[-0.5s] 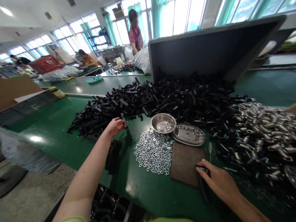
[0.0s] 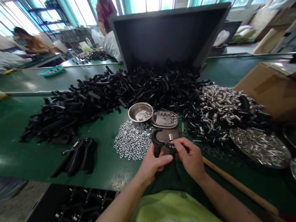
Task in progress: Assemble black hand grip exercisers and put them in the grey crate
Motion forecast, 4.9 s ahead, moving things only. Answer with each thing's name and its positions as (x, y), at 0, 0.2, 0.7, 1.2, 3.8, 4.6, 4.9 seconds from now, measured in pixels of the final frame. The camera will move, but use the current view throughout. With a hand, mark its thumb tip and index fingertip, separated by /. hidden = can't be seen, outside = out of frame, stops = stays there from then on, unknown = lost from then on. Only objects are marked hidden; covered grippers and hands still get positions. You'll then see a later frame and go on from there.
black grip handle with spring: (172, 157) (174, 158) (170, 156) (170, 167) (166, 161) stops
black hooked grip handle: (156, 144) (160, 149) (156, 149) (157, 159) (154, 156) (153, 161) (155, 158)
wooden-handled hammer: (229, 178) (229, 178) (229, 178) (229, 178) hidden hidden (222, 174)
left hand: (174, 157)/(165, 144) (179, 163)/(167, 143) (171, 156)/(157, 131) (171, 168)/(159, 142) (142, 114)/(142, 112) (158, 150)/(161, 145) (161, 151)/(165, 149)
right hand: (174, 141)/(171, 146) (173, 146)/(171, 150) (175, 142)/(170, 146) (163, 152)/(165, 154) (163, 134)/(163, 137) (179, 143)/(175, 141) (208, 165)/(211, 164)

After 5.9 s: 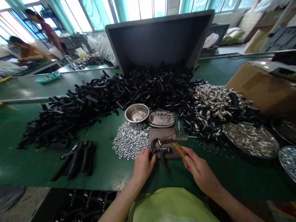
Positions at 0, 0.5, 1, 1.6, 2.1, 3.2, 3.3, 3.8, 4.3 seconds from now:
black grip handle with spring: (163, 160) (160, 153) (157, 149) (155, 151) (155, 151) (156, 153) (156, 154) (154, 156) (156, 154)
black hooked grip handle: (152, 154) (162, 148) (166, 152) stops
wooden-handled hammer: (191, 161) (219, 172) (204, 160) (204, 160) (204, 160) (204, 160) (204, 160) (205, 149) (190, 154)
left hand: (154, 154)/(153, 154) (157, 153)/(158, 145) (166, 159)/(164, 149) (162, 120)/(164, 120) (161, 125)/(161, 125) (164, 146)/(162, 146) stops
right hand: (183, 156)/(176, 149) (202, 164)/(200, 155) (167, 119)/(165, 121) (169, 120)/(167, 120) (167, 132)/(166, 133) (180, 145)/(177, 142) (194, 156)/(191, 150) (201, 145)/(193, 135) (182, 145)/(177, 138)

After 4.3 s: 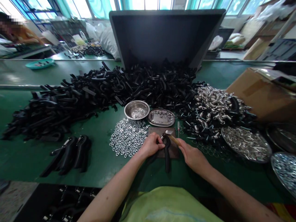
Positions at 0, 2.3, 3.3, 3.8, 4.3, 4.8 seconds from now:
black grip handle with spring: (154, 152) (58, 157) (61, 156) stops
black hooked grip handle: (167, 152) (73, 153) (75, 152) stops
wooden-handled hammer: (191, 155) (206, 159) (224, 172) stops
black grip handle: hidden hidden (151, 75) (123, 126) (133, 127) (147, 148)
silver coil spring: hidden hidden hidden hidden (182, 134) (170, 147)
left hand: (163, 145)/(161, 144) (63, 158)/(59, 152) (155, 75)/(151, 74) (127, 118)/(126, 118) (132, 129)/(136, 127) (159, 145)/(154, 142)
right hand: (182, 146)/(177, 138) (205, 157)/(196, 153) (211, 123)/(207, 123) (213, 94)/(211, 98) (182, 129)/(181, 133) (170, 149)/(168, 146)

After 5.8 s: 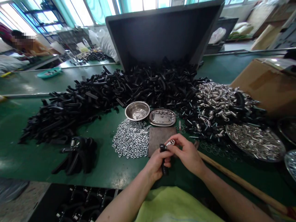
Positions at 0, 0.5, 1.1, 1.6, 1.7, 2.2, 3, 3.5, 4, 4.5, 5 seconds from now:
black grip handle: (163, 159) (165, 158) (165, 157) (165, 161) (162, 160) (161, 155) (164, 158) (157, 153) (158, 153) (156, 150) (158, 144)
silver coil spring: (170, 143) (172, 142) (173, 140) (173, 143) (168, 142) (162, 139) (169, 141) (156, 137) (155, 136) (153, 133) (160, 136)
adjusting screw with black knob: hidden hidden hidden hidden hidden hidden hidden (183, 122) (164, 145) (163, 142) (161, 147)
left hand: (174, 152)/(170, 150) (176, 150)/(172, 148) (175, 149)/(172, 146) (178, 160)/(172, 159) (171, 153)/(167, 155) (159, 138)/(165, 147) (173, 149)/(166, 152) (157, 137)/(159, 145) (157, 139)/(160, 145) (156, 138)/(157, 141) (165, 150)/(158, 140)
right hand: (168, 145)/(168, 143) (170, 144)/(170, 142) (170, 142)/(171, 140) (178, 135)/(176, 138) (185, 133)/(182, 134) (172, 140)/(172, 143) (183, 122)/(181, 121) (186, 124)/(184, 120) (163, 143)/(165, 146) (162, 144)/(160, 140) (157, 132)/(161, 135)

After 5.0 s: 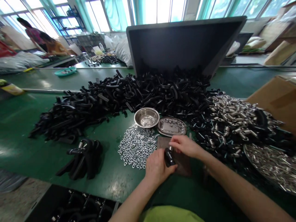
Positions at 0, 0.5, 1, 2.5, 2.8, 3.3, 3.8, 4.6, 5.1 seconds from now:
wooden-handled hammer: (217, 179) (217, 179) (217, 179) (217, 179) (217, 179) (217, 179) (217, 179) (247, 203) (211, 181)
silver coil spring: (171, 149) (174, 150) (174, 150) (175, 150) (172, 149) (169, 145) (172, 144) (177, 154) hidden
adjusting screw with black knob: (172, 162) (171, 163) (171, 162) (172, 163) (170, 154) (171, 151) (174, 151) (173, 164) (173, 164)
left hand: (176, 166)/(168, 153) (174, 168)/(168, 153) (173, 168)/(168, 153) (173, 169)/(172, 151) (174, 158)/(167, 145) (161, 147)/(168, 151) (166, 148)/(171, 150) (174, 171)/(170, 155) (174, 171)/(169, 155)
right hand: (168, 144)/(171, 148) (140, 118)/(142, 114) (169, 138)/(166, 139) (170, 130)/(167, 131) (179, 130)/(176, 129) (173, 152)/(174, 152) (175, 152)/(177, 152) (219, 184)/(221, 180) (192, 166)/(184, 157)

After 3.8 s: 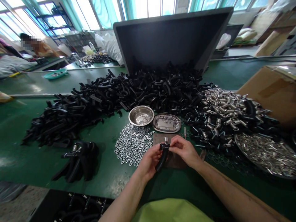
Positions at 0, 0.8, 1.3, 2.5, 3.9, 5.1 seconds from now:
wooden-handled hammer: (236, 184) (237, 189) (203, 173) (241, 193) stops
black grip handle: (163, 157) (165, 156) (165, 156) (178, 160) (177, 164) (181, 190)
silver coil spring: (166, 139) (172, 148) hidden (181, 143) (180, 146) (177, 157)
adjusting screw with black knob: (167, 146) (169, 159) (169, 159) (184, 154) (181, 155) (189, 175)
black hooked grip handle: hidden hidden hidden hidden (109, 108) (162, 166)
left hand: (159, 144)/(165, 146) (170, 165)/(165, 151) (170, 165)/(165, 150) (143, 129)/(146, 125) (113, 108)/(109, 106) (182, 181)/(167, 161)
right hand: (169, 146)/(171, 146) (212, 174)/(214, 170) (186, 159)/(178, 151) (176, 150)/(172, 148) (177, 152)/(173, 150) (177, 168)/(174, 170)

